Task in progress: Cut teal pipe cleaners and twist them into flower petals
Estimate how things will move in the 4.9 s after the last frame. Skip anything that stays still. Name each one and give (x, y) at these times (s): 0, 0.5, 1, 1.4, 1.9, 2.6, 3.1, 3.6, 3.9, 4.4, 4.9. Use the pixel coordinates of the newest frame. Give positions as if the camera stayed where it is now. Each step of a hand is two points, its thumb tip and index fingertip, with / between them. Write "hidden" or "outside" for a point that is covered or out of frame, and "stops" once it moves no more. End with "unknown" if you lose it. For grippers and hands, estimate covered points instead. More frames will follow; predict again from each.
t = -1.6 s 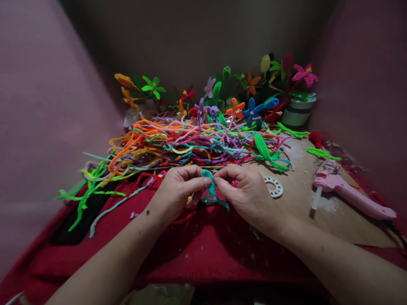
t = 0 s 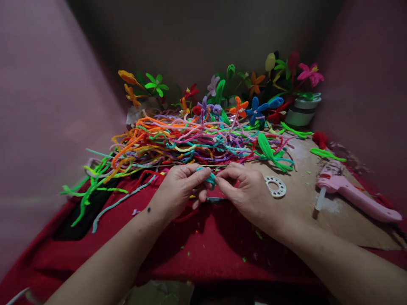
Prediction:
teal pipe cleaner petal: (209, 177) (210, 179) (209, 184) (210, 185) (212, 186) (213, 192) (214, 193) (213, 193) (219, 179) (222, 176) (227, 166)
left hand: (212, 171)/(211, 186) (219, 179)/(211, 193) (217, 179)/(208, 193) (216, 179)/(212, 183) (218, 181)/(215, 184) (212, 173)/(208, 182) (214, 175)/(210, 182) (217, 178)/(210, 185) (217, 175)/(213, 177) (214, 182)/(210, 188) (228, 181)/(225, 190)
right hand: (220, 179)/(215, 186) (221, 184)/(216, 189) (218, 186)/(217, 193) (213, 191)/(218, 198) (210, 195)/(221, 201) (209, 197)/(218, 204) (209, 198)/(219, 204) (208, 195)/(215, 205) (215, 181)/(220, 188) (216, 175)/(228, 185) (222, 167)/(225, 175)

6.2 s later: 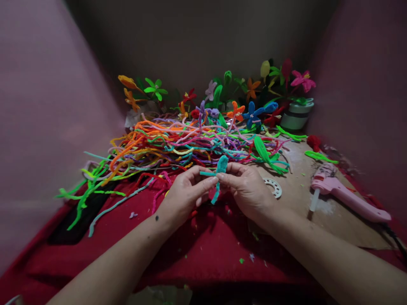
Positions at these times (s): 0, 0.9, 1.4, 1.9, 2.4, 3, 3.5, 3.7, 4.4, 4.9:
teal pipe cleaner petal: (220, 173) (214, 183) (213, 183) (213, 185) (212, 193) (220, 174) (218, 173) (218, 174) (219, 171) (224, 170)
left hand: (217, 179)/(214, 178) (214, 183)/(213, 185) (214, 182)/(216, 178) (214, 179)/(211, 188) (214, 177)/(210, 186) (213, 175)/(208, 182) (221, 185)/(217, 180) (217, 184)/(215, 183) (215, 179)/(216, 181) (216, 184)/(225, 184)
right hand: (216, 175)/(217, 173) (212, 188)/(215, 188) (211, 189)/(214, 187) (211, 191)/(219, 196) (208, 196)/(218, 201) (219, 178)/(224, 179) (218, 179)/(221, 183) (216, 180)/(219, 183) (216, 176)/(217, 180) (218, 177)/(222, 180)

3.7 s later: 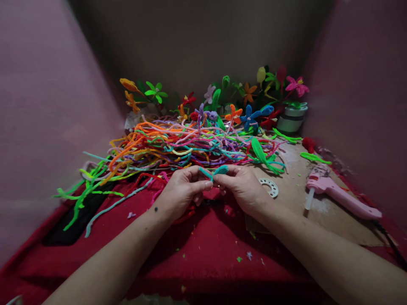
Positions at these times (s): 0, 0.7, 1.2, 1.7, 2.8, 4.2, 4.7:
teal pipe cleaner petal: (216, 173) (218, 170) (222, 169) (218, 167) (217, 169) (220, 170) (266, 132)
left hand: (215, 183)/(213, 181) (214, 178)/(214, 180) (214, 183)/(223, 183) (216, 173)/(213, 180) (201, 159)/(206, 169) (208, 183)/(210, 185) (207, 177)/(208, 171)
right hand: (214, 178)/(217, 182) (214, 174)/(215, 179) (216, 176)/(220, 179) (218, 170)/(216, 172) (218, 168)/(224, 175) (215, 175)/(223, 182) (263, 133)/(268, 133)

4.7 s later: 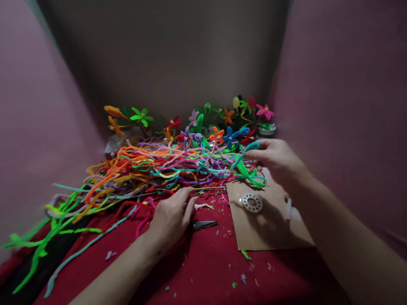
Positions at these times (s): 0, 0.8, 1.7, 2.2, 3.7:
teal pipe cleaner petal: (245, 152) hidden (245, 161) stops
left hand: (197, 199)/(197, 192) (190, 195)/(192, 195) (165, 178)/(169, 176) (161, 177)/(168, 167) (175, 175)/(183, 158)
right hand: (243, 154)/(246, 154) (239, 158)/(236, 160) (203, 202)/(199, 208) (198, 198)/(192, 200) (214, 159)/(216, 163)

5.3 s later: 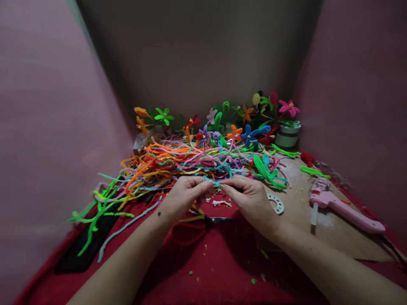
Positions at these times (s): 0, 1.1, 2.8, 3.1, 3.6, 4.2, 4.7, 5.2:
long teal pipe cleaner: (213, 182) (229, 169) (229, 175) stops
scissors with red and yellow handles: (201, 223) (190, 203) (200, 185) (200, 184) (201, 185) (200, 186) (202, 186) (204, 188)
left hand: (214, 187)/(211, 199) (193, 204)/(190, 202) (190, 183)/(193, 192) (192, 185)/(195, 191) (191, 192)/(194, 194) (191, 197)/(194, 194) (192, 196)/(195, 194) (195, 195)/(195, 200)
right hand: (223, 185)/(216, 185) (237, 172)/(235, 172) (235, 175)/(234, 176) (235, 174)/(234, 176) (234, 175)/(233, 176) (238, 173)/(234, 174) (237, 172)/(235, 173) (236, 176)/(237, 175)

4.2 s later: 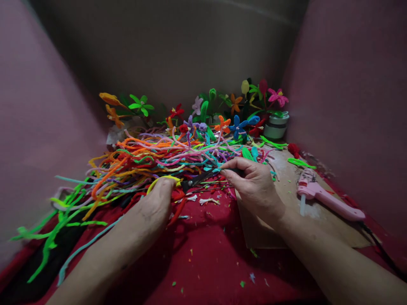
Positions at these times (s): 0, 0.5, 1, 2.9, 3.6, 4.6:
long teal pipe cleaner: (216, 170) (216, 170) (217, 172) (217, 173) (218, 167) (220, 160)
scissors with red and yellow handles: (183, 186) (185, 186) (187, 188) hidden (191, 190) (198, 198)
right hand: (225, 170)/(221, 172) (224, 169)/(221, 170) (223, 173)/(223, 172) (222, 173)/(220, 173) (223, 179)/(231, 182) (228, 163)/(229, 163)

